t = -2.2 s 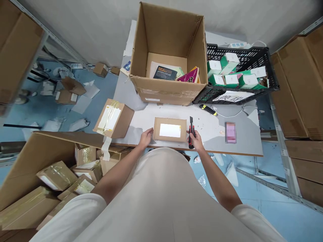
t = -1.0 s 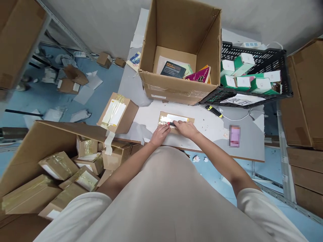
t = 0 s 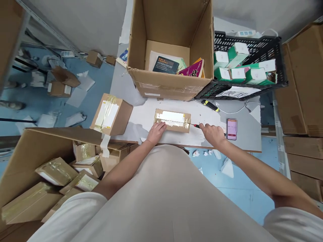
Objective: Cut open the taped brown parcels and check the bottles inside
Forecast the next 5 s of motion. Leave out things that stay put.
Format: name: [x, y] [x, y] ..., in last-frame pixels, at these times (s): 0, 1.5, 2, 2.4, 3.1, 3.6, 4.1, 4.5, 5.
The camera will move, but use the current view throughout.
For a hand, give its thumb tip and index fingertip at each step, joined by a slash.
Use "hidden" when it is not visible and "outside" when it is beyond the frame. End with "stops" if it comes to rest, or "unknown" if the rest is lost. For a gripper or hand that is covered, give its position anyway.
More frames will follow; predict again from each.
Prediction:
red and black utility knife: [199, 126] [199, 132] [198, 135] [198, 145] [184, 125] [182, 140] [193, 118] [195, 130] [198, 131]
left hand: [165, 129]/[168, 126] [176, 132]/[174, 112] [176, 131]/[174, 112] [176, 131]/[174, 112] [162, 129]/[162, 118] [166, 111]/[166, 104] [159, 124]/[149, 117] [170, 131]/[167, 111] [170, 132]/[168, 112]
right hand: [210, 130]/[204, 128] [198, 133]/[196, 124] [196, 137]/[195, 128] [197, 147]/[198, 137] [182, 123]/[183, 120] [183, 137]/[182, 137] [193, 117]/[193, 116] [193, 129]/[195, 120] [194, 129]/[195, 121]

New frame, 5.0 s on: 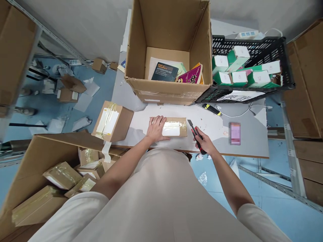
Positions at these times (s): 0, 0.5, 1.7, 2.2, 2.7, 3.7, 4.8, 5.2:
red and black utility knife: [197, 138] [196, 137] [196, 133] [193, 146] stops
left hand: [169, 138]/[166, 118] [169, 138]/[166, 118] [166, 141]/[169, 132] [166, 145]/[168, 134] [167, 147]/[168, 134] [150, 136]/[156, 121] [158, 143]/[153, 120] [157, 141]/[148, 120]
right hand: [194, 135]/[195, 126] [193, 135]/[194, 126] [196, 141]/[197, 131] [174, 128]/[171, 119] [175, 112]/[177, 113] [174, 147]/[173, 139] [186, 135]/[186, 126] [182, 129]/[182, 126]

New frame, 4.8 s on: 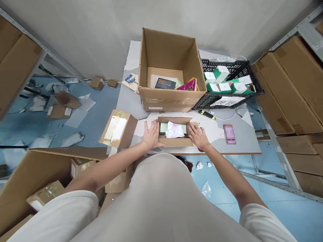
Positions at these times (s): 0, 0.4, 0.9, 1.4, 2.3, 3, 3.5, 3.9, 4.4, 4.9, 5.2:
small taped brown parcel: [175, 131] [174, 132] [175, 131] [176, 132] [175, 131] [172, 132] [172, 124] [174, 118] [175, 115] stops
green and white bottle carton: [165, 128] [165, 128] [165, 128] [172, 128] [174, 127] [172, 128] [180, 119] [188, 142] [181, 143] stops
crumpled white packing paper: [175, 130] [175, 130] [175, 130] [173, 135] [172, 119] stops
left hand: [167, 144]/[160, 124] [164, 144]/[155, 125] [177, 151]/[176, 134] [174, 136]/[172, 135] [169, 146]/[165, 130] [166, 145]/[156, 126] [169, 135]/[156, 120] [169, 130]/[158, 113] [182, 156]/[175, 134] [184, 151]/[177, 133] [180, 148]/[178, 132]
right hand: [190, 136]/[189, 128] [186, 131]/[185, 129] [183, 130]/[179, 128] [185, 132]/[179, 130] [184, 135]/[181, 124] [176, 136]/[175, 126] [188, 128]/[185, 117] [193, 150]/[188, 141] [185, 150]/[181, 140] [184, 148]/[184, 139] [189, 158]/[187, 156]

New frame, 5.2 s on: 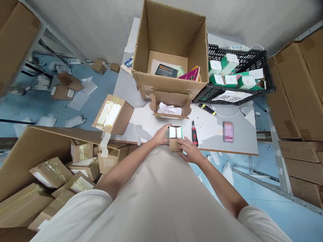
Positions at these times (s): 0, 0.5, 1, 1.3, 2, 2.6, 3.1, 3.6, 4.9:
green and white bottle carton: [175, 134] [176, 138] [176, 137] [176, 137] [174, 137] [179, 147] stops
pink bottle with silver lid: hidden hidden [175, 135] [175, 135] [175, 134] [182, 115] [186, 119] [192, 116] [196, 117]
left hand: [173, 140]/[172, 124] [177, 144]/[178, 131] [175, 145]/[173, 132] [174, 146]/[172, 132] [175, 141]/[172, 131] [175, 140]/[174, 126] [175, 143]/[181, 137] [177, 138]/[178, 126] [175, 134]/[179, 126]
right hand: [179, 152]/[177, 150] [179, 143]/[175, 130] [179, 144]/[178, 132] [179, 142]/[179, 135] [176, 137]/[178, 131] [205, 97]/[196, 92] [204, 97]/[200, 94] [216, 103]/[208, 91] [217, 98]/[214, 96]

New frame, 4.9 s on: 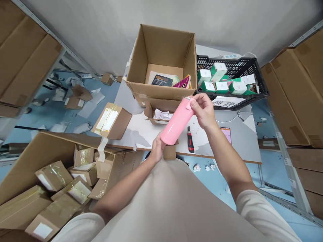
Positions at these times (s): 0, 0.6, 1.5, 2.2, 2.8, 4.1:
green and white bottle carton: [170, 151] [170, 151] [164, 141] stops
pink bottle with silver lid: [178, 121] [181, 125] [167, 140] [166, 141] hidden hidden
left hand: [159, 138]/[167, 131] [160, 144]/[175, 140] [167, 148]/[163, 133] [166, 147]/[162, 134] [161, 149]/[164, 136] [163, 147]/[165, 138]
right hand: [192, 102]/[193, 101] [200, 111]/[192, 102] [165, 146]/[172, 134] [163, 144]/[169, 136] [172, 147]/[170, 140] [167, 146]/[167, 137]

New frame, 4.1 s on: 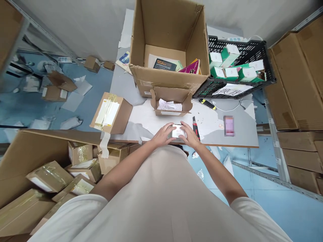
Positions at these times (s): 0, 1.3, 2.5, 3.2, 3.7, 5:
small taped brown parcel: [171, 101] [171, 102] [174, 102] [170, 123] [169, 122] [202, 129]
green and white bottle carton: [178, 132] hidden [241, 62] stops
left hand: [175, 139]/[176, 129] [168, 114]/[175, 111] [166, 116]/[166, 108] [157, 125]/[149, 113] [159, 128]/[152, 118] [183, 135]/[180, 125]

